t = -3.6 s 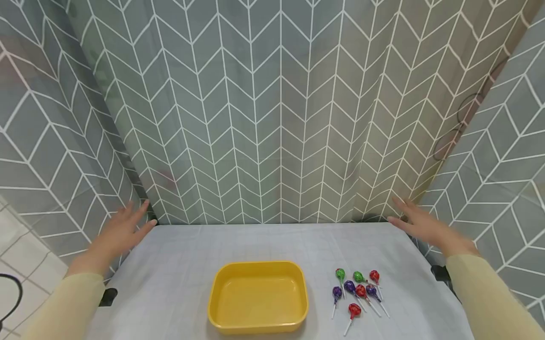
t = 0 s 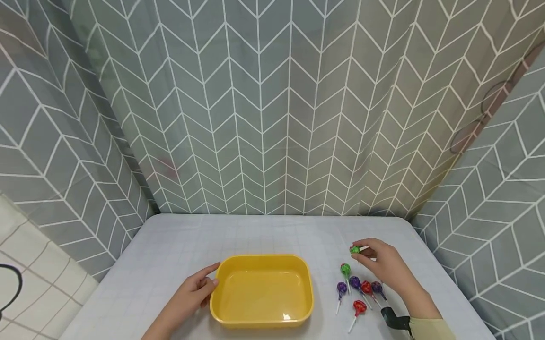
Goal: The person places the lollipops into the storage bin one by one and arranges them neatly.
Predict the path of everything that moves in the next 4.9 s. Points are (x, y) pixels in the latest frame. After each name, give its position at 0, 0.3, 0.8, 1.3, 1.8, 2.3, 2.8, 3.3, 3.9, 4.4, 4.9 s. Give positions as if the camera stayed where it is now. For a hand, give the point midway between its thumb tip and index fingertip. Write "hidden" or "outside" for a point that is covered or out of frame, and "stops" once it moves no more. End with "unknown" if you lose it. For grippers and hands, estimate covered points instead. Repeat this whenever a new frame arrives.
green lollipop: (355, 250) (337, 250) (318, 250) (288, 255) (268, 258) (247, 264) (234, 276) (228, 283) stops
right hand: (353, 254) (334, 254) (312, 252) (284, 259) (263, 262) (243, 267) (231, 279) (226, 284) (224, 289) stops

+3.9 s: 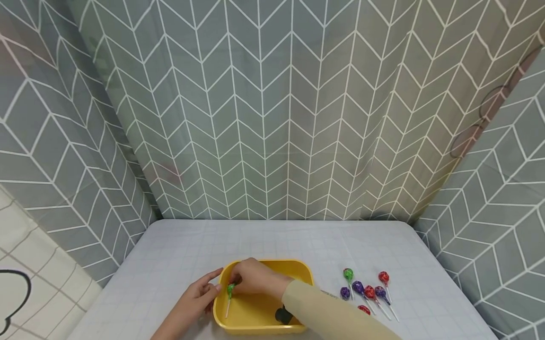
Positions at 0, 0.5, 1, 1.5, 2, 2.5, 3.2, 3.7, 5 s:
right hand: (227, 294) (226, 294) (226, 294) (227, 291) (228, 288) (238, 268) (273, 252) (290, 249) (336, 250)

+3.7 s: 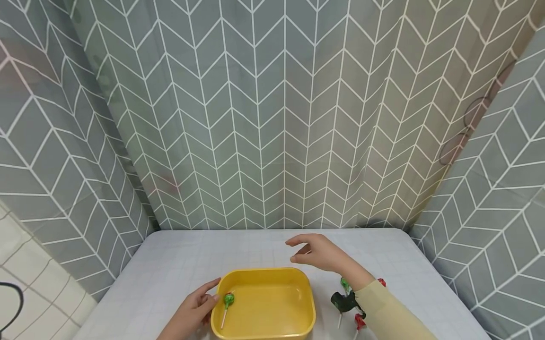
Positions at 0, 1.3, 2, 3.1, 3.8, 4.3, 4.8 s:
green lollipop: (345, 283) (345, 283) (345, 283) (345, 281) (345, 275) (345, 268) (335, 261)
right hand: (287, 255) (332, 256) (343, 269) (341, 283) (340, 276) (340, 267) (331, 260)

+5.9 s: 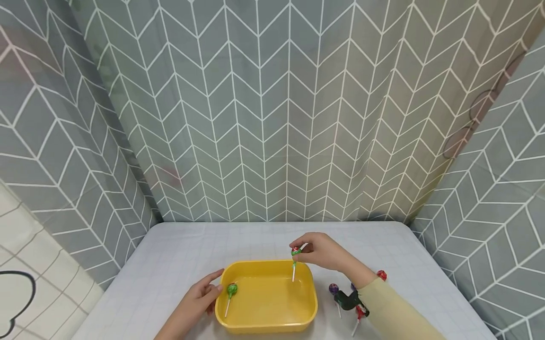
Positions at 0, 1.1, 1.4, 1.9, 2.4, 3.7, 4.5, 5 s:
green lollipop: (295, 254) (252, 269) (247, 276) (242, 281) stops
right hand: (290, 257) (248, 272) (243, 278) (239, 284) (239, 287) (239, 286) (242, 278) (257, 262)

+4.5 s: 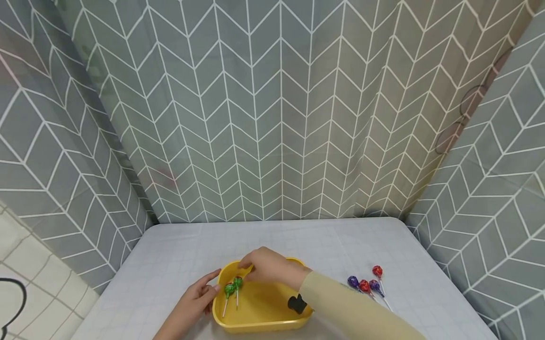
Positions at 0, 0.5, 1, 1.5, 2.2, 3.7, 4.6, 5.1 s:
purple lollipop: (331, 285) (331, 285) (331, 285) (331, 285) (331, 285) (331, 286) (331, 284) (332, 273)
right hand: (239, 278) (253, 262) (285, 249) (306, 249) (333, 255) (328, 284) (326, 291) (327, 275)

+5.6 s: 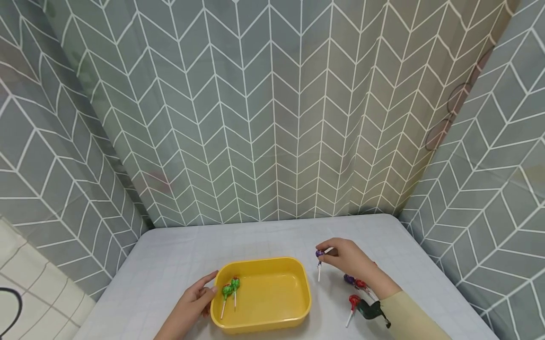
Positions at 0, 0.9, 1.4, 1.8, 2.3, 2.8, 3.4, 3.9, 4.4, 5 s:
purple lollipop: (320, 256) (290, 255) (273, 257) (262, 260) (248, 273) (243, 283) (242, 289) stops
right hand: (316, 257) (286, 256) (269, 259) (257, 263) (245, 277) (242, 287) (240, 293) (240, 295) (239, 295) (241, 280)

